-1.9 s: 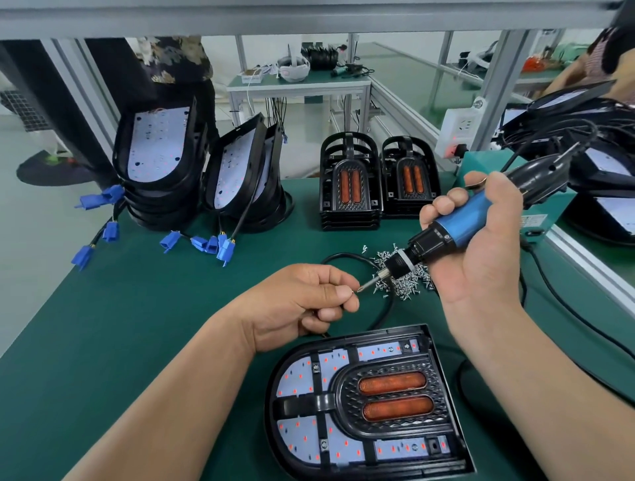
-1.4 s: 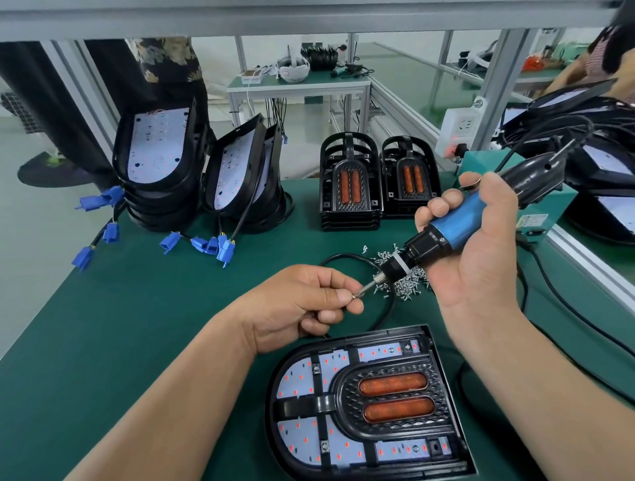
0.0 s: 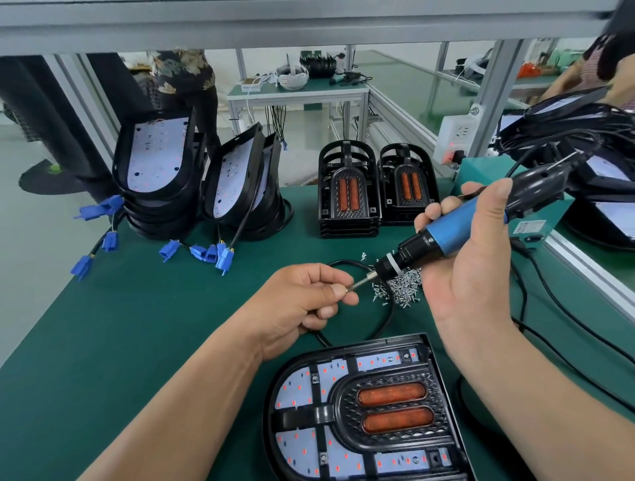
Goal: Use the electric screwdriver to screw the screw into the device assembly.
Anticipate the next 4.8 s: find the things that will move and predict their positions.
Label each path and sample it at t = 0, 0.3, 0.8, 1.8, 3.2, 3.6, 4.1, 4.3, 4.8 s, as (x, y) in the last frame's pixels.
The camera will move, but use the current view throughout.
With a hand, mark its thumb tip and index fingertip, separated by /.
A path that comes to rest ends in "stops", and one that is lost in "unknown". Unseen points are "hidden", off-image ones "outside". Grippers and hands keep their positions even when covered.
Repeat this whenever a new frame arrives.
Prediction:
blue and black electric screwdriver: (454, 228) (457, 221) (451, 220) (531, 240) hidden hidden hidden (572, 289) (551, 268)
assembled black lamp with orange reflectors: (367, 415) (367, 415) (367, 415) (367, 415) (360, 401) (358, 403) (358, 403) (359, 402) (347, 393)
small silver screw: (347, 290) (347, 287) (344, 279) (400, 313) hidden hidden hidden (443, 440) (443, 440)
left hand: (340, 293)/(345, 286) (343, 293)/(349, 283) (336, 283)/(341, 276) (370, 346)/(369, 345) (372, 341)/(377, 345) (374, 340)/(377, 347) (374, 340)/(378, 345) (374, 340)/(378, 348) (361, 334)/(362, 341)
right hand: (493, 185)/(462, 196) (507, 175)/(467, 182) (463, 185)/(458, 193) (543, 200)/(523, 208) unknown

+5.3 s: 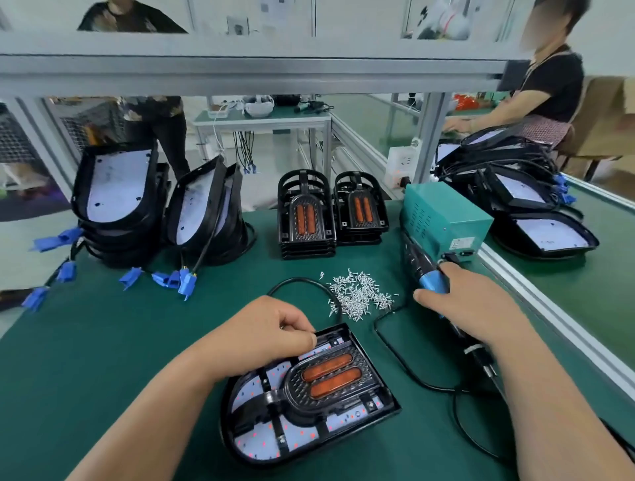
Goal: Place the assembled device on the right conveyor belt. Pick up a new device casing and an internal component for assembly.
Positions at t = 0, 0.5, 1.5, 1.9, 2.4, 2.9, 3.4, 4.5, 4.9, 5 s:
assembled black lamp with orange reflectors: (308, 395) (311, 405) (297, 393) (308, 347) (329, 321) (398, 301) outside outside outside outside
left hand: (315, 340)/(313, 345) (266, 291)/(253, 312) (313, 344)/(316, 342) (300, 292)/(307, 291) (304, 270)/(303, 270) (281, 272)/(295, 295) (287, 283)/(298, 304) stops
right hand: (413, 293)/(439, 288) (416, 281)/(436, 267) (329, 330)/(309, 322) (359, 274)/(326, 261) (341, 300)/(335, 238) (407, 270)/(397, 210) outside/(606, 229) outside outside outside

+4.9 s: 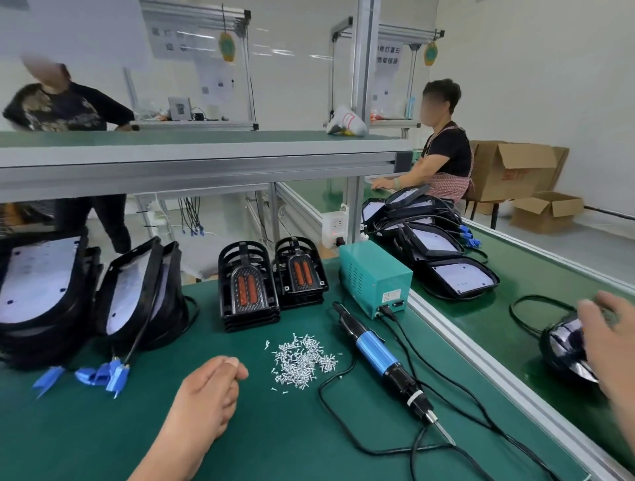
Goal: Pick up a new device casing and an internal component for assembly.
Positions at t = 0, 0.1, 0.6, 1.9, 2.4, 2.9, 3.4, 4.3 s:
black casing with white LED board: (130, 295) (130, 295) (130, 295) (130, 293) (191, 303) (242, 415) outside outside
left hand: (232, 362)/(244, 380) (232, 362)/(243, 381) (230, 374)/(234, 378) (114, 340)/(152, 343) (163, 348)/(153, 373) (102, 327)/(155, 365) (225, 400)/(221, 413) (234, 439)/(232, 440)
right hand: (589, 307)/(594, 294) (545, 292)/(541, 285) (333, 301)/(331, 307) (165, 278)/(171, 265) (221, 298)/(238, 279) (278, 386)/(262, 366) (274, 420)/(291, 412) (279, 282)/(284, 294)

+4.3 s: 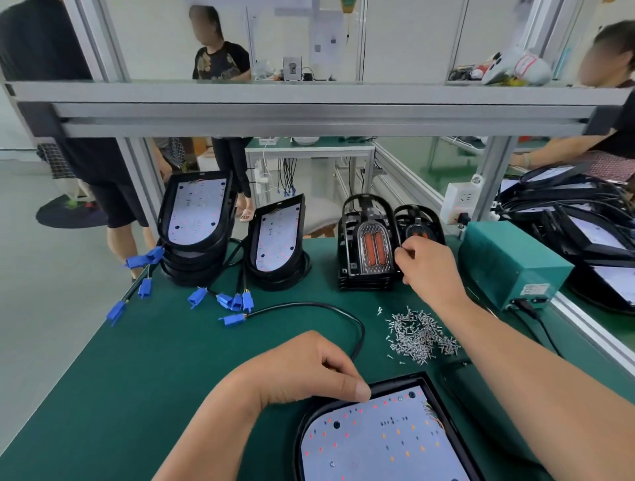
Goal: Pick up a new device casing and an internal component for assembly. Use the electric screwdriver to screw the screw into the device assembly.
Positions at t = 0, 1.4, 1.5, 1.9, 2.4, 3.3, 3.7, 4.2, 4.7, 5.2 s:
blue and black electric screwdriver: (514, 350) (514, 350) (514, 350) (514, 350) (514, 350) (527, 332) (547, 293) (523, 291) (489, 295) (483, 297)
black casing with white LED board: (382, 441) (390, 460) (391, 459) (389, 464) (390, 460) (390, 453) stops
black insert frame with orange reflectors: (371, 241) (395, 451) (395, 449) (393, 457) (391, 446) stops
small silver screw: hidden hidden hidden hidden hidden hidden hidden (372, 343) (385, 355) (387, 360)
left hand: (368, 393)/(361, 393) (363, 398)/(364, 399) (365, 399)/(365, 400) (365, 399)/(364, 400) (368, 397)/(366, 399) (343, 333)/(352, 341) (347, 333)/(359, 328) (370, 351)/(381, 344) (375, 366)/(380, 358) (382, 369)/(385, 360)
right hand: (403, 250)/(405, 263) (395, 396)/(403, 381) (396, 394)/(404, 384) outside/(379, 433) (473, 330)/(478, 320) (506, 323)/(506, 325) (535, 266)/(513, 272) (520, 252)/(516, 259) (485, 261)/(475, 260) (479, 264)/(470, 262)

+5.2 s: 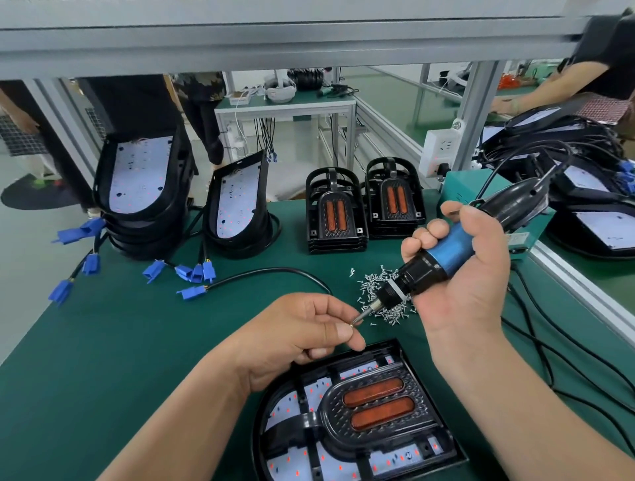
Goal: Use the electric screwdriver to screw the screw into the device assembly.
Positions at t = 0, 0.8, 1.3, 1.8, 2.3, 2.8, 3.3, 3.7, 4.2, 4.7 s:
blue and black electric screwdriver: (453, 249) (450, 248) (452, 254) (463, 250) (474, 240) (458, 248) (441, 254) (432, 250) (457, 260) (463, 248)
small silver screw: (353, 323) (354, 318) (354, 318) (355, 320) (387, 353) (387, 359) (387, 363) (386, 364) (385, 369) (391, 364)
left hand: (348, 334)/(352, 323) (346, 326)/(349, 317) (347, 322)/(353, 315) (338, 314)/(353, 316) (354, 356)/(350, 360) (355, 358)/(349, 362) (355, 358)/(349, 362) (359, 357)/(350, 361) (359, 362)/(354, 366) (315, 311)/(335, 309)
right hand: (450, 213)/(440, 212) (454, 204)/(446, 215) (475, 211)/(449, 224) (482, 207)/(457, 220) (475, 197)/(451, 204) (450, 208)/(430, 213) (426, 223)/(403, 220) (411, 228)/(384, 224) (453, 244)/(396, 220) (466, 206)/(448, 209)

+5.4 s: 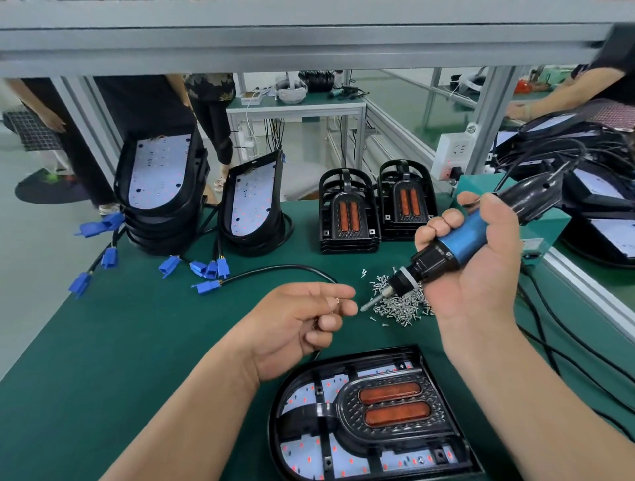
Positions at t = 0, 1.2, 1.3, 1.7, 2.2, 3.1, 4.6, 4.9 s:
blue and black electric screwdriver: (466, 238) (467, 235) (466, 235) (462, 236) (447, 236) (427, 251) (363, 285) (366, 288)
small silver screw: (337, 300) (354, 306) (355, 307) (355, 308) (346, 302) (331, 358) (297, 402) (297, 404)
left hand: (334, 309)/(351, 302) (350, 316)/(362, 308) (351, 319)/(363, 310) (352, 318)/(358, 307) (343, 316)/(347, 303) (325, 352)/(320, 359) (322, 361)/(309, 374) (321, 362)/(312, 372)
right hand: (471, 198)/(458, 204) (474, 196)/(461, 200) (474, 196)/(462, 199) (469, 198)/(458, 199) (468, 191)/(448, 195) (424, 208)/(411, 209) (332, 277)/(327, 262) (337, 282)/(315, 251)

